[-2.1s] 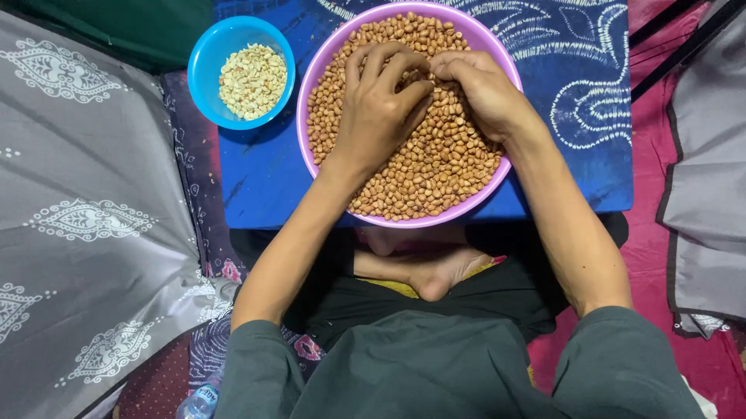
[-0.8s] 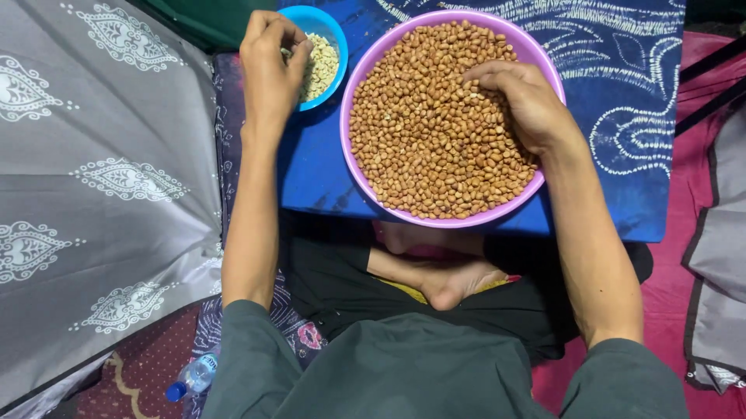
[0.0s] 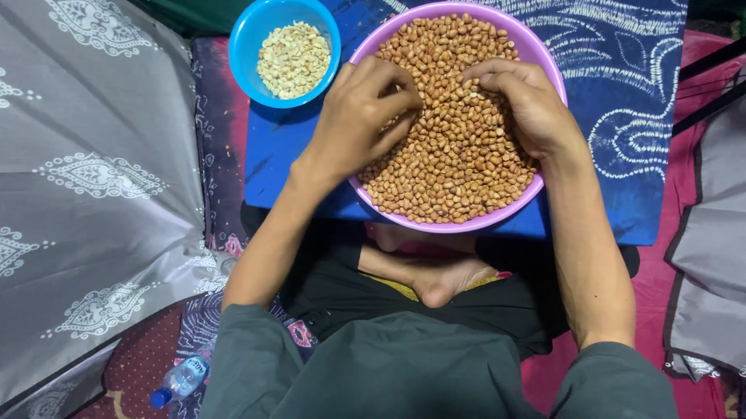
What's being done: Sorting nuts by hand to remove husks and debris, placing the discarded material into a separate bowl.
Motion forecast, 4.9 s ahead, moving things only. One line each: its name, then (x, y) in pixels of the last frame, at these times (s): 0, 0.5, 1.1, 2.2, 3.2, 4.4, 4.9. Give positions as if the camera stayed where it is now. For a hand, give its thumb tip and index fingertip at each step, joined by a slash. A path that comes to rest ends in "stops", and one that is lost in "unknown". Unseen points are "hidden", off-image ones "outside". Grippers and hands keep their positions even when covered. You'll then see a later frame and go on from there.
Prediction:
left hand: (411, 114)/(414, 104) (412, 111)/(410, 108) (451, 99)/(448, 88) (458, 102)/(456, 92) (366, 76)/(358, 74) (341, 153)/(319, 110) (355, 161)/(323, 119)
right hand: (489, 85)/(468, 79) (483, 90)/(461, 85) (473, 108)/(453, 90) (462, 111)/(456, 83) (458, 102)/(454, 80) (363, 124)/(353, 114) (320, 66)/(314, 70)

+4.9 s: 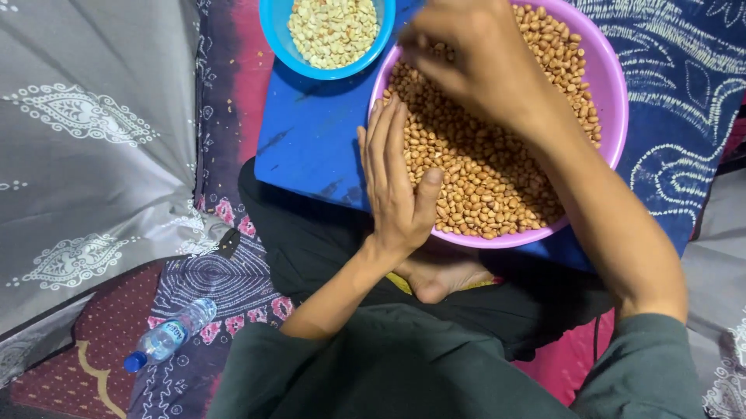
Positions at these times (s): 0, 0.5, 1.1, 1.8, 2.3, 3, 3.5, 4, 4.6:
heap of brown peanuts: (490, 121) (490, 121) (490, 121) (515, 151) (507, 154) (534, 169) (511, 159) (518, 164) (526, 164)
left hand: (433, 170)/(402, 111) (443, 197)/(412, 122) (487, 215)/(507, 133) (508, 163)/(549, 79) (506, 216)/(544, 128) (470, 223)/(517, 128) (498, 193)/(545, 111) (511, 153)/(550, 109) (535, 155)/(560, 119)
right hand: (409, 44)/(403, 48) (450, 74)/(451, 52) (480, 217)/(558, 125) (546, 185)/(609, 95) (520, 220)/(560, 113) (557, 239)/(589, 143) (541, 188)/(561, 117) (561, 168)/(573, 130) (521, 256)/(502, 241)

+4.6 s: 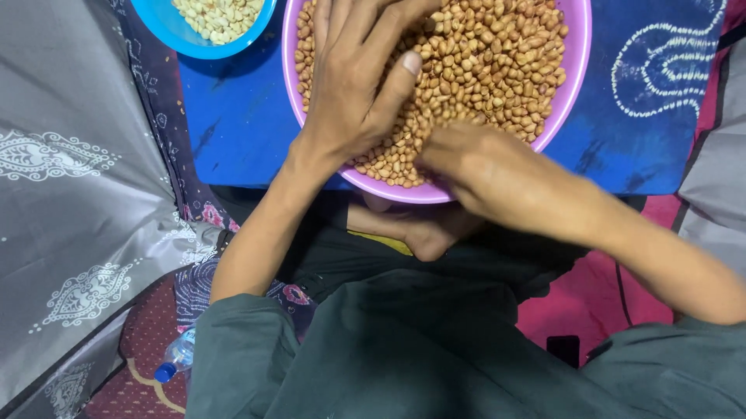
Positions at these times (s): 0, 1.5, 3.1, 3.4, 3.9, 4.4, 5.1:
heap of brown peanuts: (434, 72) (438, 70) hidden (426, 49) (433, 43) (417, 47) (432, 42)
left hand: (416, 56)/(433, 1) (409, 45)/(425, 19) (377, 11)/outside (424, 21)/outside (422, 24)/outside (405, 15)/outside (414, 11)/outside
right hand: (452, 177)/(428, 166) (452, 161)/(457, 158) unknown

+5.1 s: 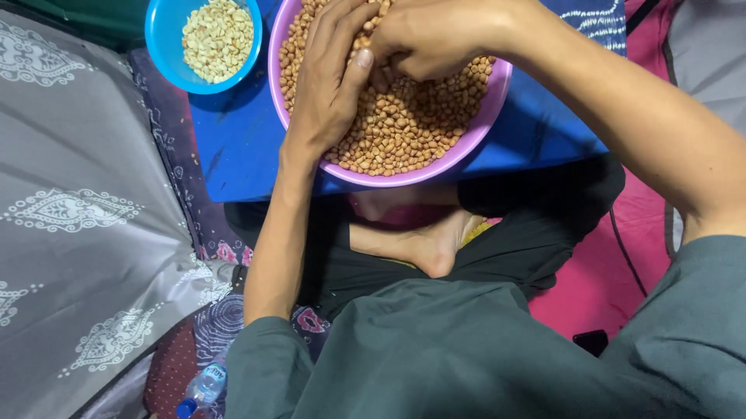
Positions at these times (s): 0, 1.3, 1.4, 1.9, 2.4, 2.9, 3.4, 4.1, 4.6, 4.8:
heap of brown peanuts: (389, 74) (379, 82) (381, 81) (370, 86) (370, 86) (370, 86) (370, 86) (370, 86) (370, 86) (387, 87)
left hand: (370, 54)/(377, 10) (346, 57)/(364, 0) (342, 56)/outside (343, 55)/(363, 9) (345, 56)/(363, 11) (351, 55)/(365, 8) (361, 78)/(362, 57) (371, 76)/(370, 28) (366, 71)/(367, 33) (366, 59)/(358, 15)
right hand: (415, 64)/(387, 79) (381, 14)/(375, 36) (376, 14)/(359, 25) (415, 131)/(393, 120) (395, 116)/(394, 108) (396, 98)/(395, 91) (247, 27)/(227, 16) (230, 28)/(216, 33) (457, 20)/(458, 10) (442, 19)/(441, 23)

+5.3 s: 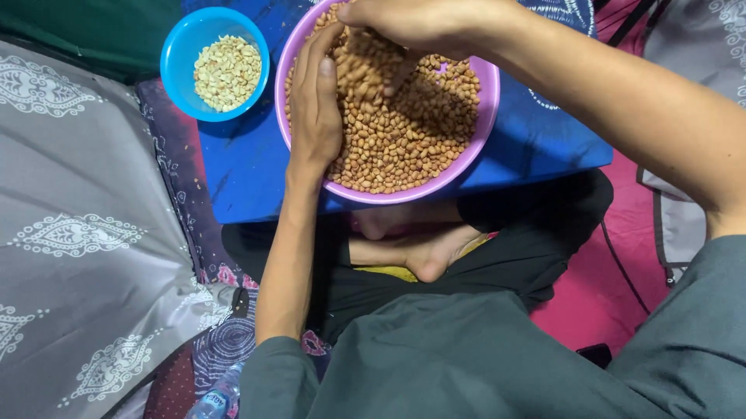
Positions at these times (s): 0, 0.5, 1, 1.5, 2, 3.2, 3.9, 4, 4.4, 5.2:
left hand: (321, 65)/(337, 27) (320, 65)/(338, 29) (361, 79)/(345, 33) (362, 79)/(348, 33) (376, 88)/(368, 54) (328, 68)/(319, 60) (240, 76)/(237, 72) (251, 70)/(250, 62) (387, 108)/(338, 40) (331, 68)/(343, 33)
right hand: (353, 13)/(351, 38) (365, 29)/(370, 53) (415, 89)/(399, 76) (404, 97)/(398, 91) (403, 91)/(402, 81) (443, 32)/(441, 32) (438, 40)/(434, 36) (441, 37)/(437, 33) (429, 42)/(430, 25) (384, 32)/(376, 63)

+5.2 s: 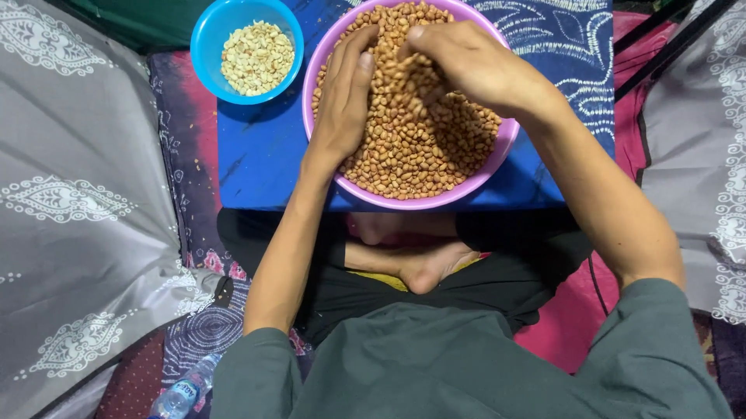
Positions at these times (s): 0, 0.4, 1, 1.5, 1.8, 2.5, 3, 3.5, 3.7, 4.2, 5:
heap of brown peanuts: (408, 100) (411, 102) (413, 103) (415, 104) (423, 104) (413, 114) stops
left hand: (363, 61)/(374, 30) (383, 74)/(375, 34) (389, 101)/(382, 35) (382, 71)/(382, 33) (374, 66)/(381, 32) (377, 74)/(381, 42) (380, 73)/(383, 40) (381, 76)/(380, 37) (381, 77)/(381, 38) stops
right hand: (421, 34)/(405, 63) (457, 29)/(439, 42) (449, 28)/(443, 23) (433, 39)/(417, 62) (403, 40)/(403, 75) (421, 160)/(427, 151) (419, 147)/(426, 142) (439, 144)/(437, 138) (445, 144)/(437, 131) (415, 159)/(422, 149) (442, 146)/(437, 132)

